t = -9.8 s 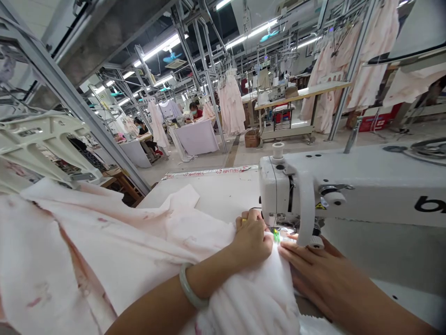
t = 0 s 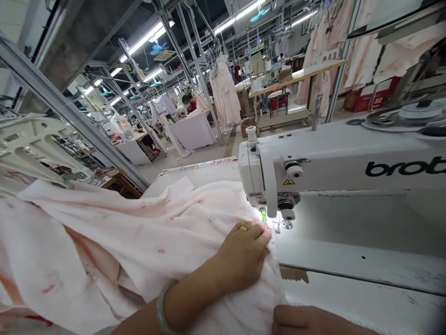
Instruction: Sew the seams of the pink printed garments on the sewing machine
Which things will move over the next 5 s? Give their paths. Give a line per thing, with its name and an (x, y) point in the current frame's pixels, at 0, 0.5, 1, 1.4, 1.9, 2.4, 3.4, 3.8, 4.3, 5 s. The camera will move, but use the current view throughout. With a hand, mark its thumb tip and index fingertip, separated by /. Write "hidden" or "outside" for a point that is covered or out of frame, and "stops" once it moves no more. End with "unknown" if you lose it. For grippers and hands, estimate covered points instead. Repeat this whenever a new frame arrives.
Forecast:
pink printed garment: (159, 244) (159, 240) (159, 242) (159, 242) (160, 240) (161, 238) (161, 226) (160, 224) stops
left hand: (265, 248)/(274, 233) (258, 236)/(263, 231) (247, 230)/(255, 223) (250, 238)/(260, 237) (264, 243)/(267, 251) (265, 239)/(269, 234) (256, 240)/(267, 239) (269, 258)/(263, 249) (254, 239)/(250, 253) (264, 244)/(271, 246)

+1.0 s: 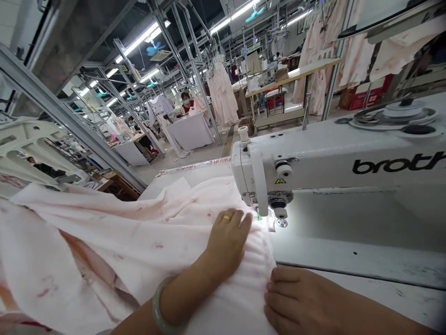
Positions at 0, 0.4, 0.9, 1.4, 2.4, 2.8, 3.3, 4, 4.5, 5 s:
pink printed garment: (155, 244) (155, 243) (156, 242) (158, 239) (158, 227) (156, 225) (154, 224) (154, 224) (155, 222) (154, 218)
left hand: (243, 229)/(251, 222) (246, 237)/(256, 235) (259, 241)/(263, 249) (260, 237)/(264, 232) (252, 239)/(263, 237) (264, 256)/(259, 247) (249, 238)/(245, 251) (259, 243)/(266, 245) (262, 255)/(270, 249) (257, 231)/(263, 231)
right hand: (277, 314)/(286, 333) (279, 322)/(281, 334) (281, 322)/(279, 331) unknown

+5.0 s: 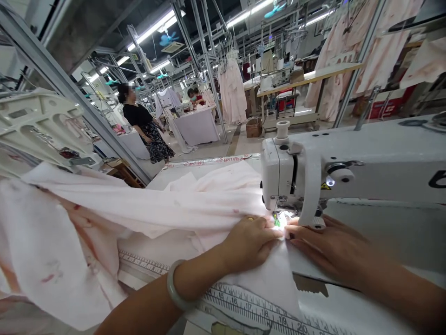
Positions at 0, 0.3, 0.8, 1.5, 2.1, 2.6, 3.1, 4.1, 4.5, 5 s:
left hand: (276, 237)/(281, 237) (277, 234)/(274, 235) (276, 243)/(279, 244) (271, 236)/(276, 239) (275, 230)/(273, 231) (274, 237)/(276, 238) (272, 231)/(270, 238) (275, 268)/(279, 265) (270, 240)/(273, 241) (269, 249)/(270, 247)
right hand: (298, 240)/(284, 232) (299, 244)/(285, 243) (298, 243)/(290, 247) (294, 239)/(283, 234) (296, 240)/(285, 240) (301, 240)/(288, 238) (295, 241)/(283, 235) (307, 313)/(303, 322) (301, 284)/(284, 281) (302, 260)/(288, 262)

